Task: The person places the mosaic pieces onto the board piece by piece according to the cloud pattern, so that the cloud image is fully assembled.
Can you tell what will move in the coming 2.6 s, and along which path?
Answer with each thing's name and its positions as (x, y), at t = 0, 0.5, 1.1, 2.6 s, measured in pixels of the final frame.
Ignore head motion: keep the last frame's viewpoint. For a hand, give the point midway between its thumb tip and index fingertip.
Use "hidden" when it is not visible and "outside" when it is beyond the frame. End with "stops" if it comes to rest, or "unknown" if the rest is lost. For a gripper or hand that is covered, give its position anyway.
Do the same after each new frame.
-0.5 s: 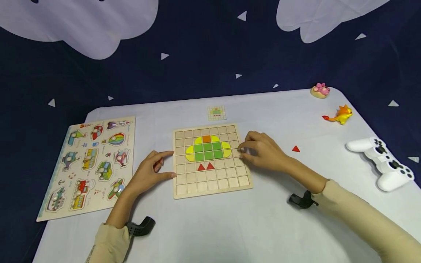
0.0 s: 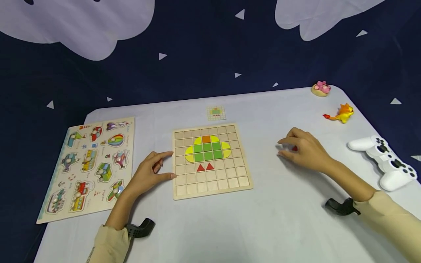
red triangle mosaic piece: (295, 148) (296, 148) (290, 149) (222, 162)
right hand: (280, 150) (297, 148) (292, 151) (223, 165)

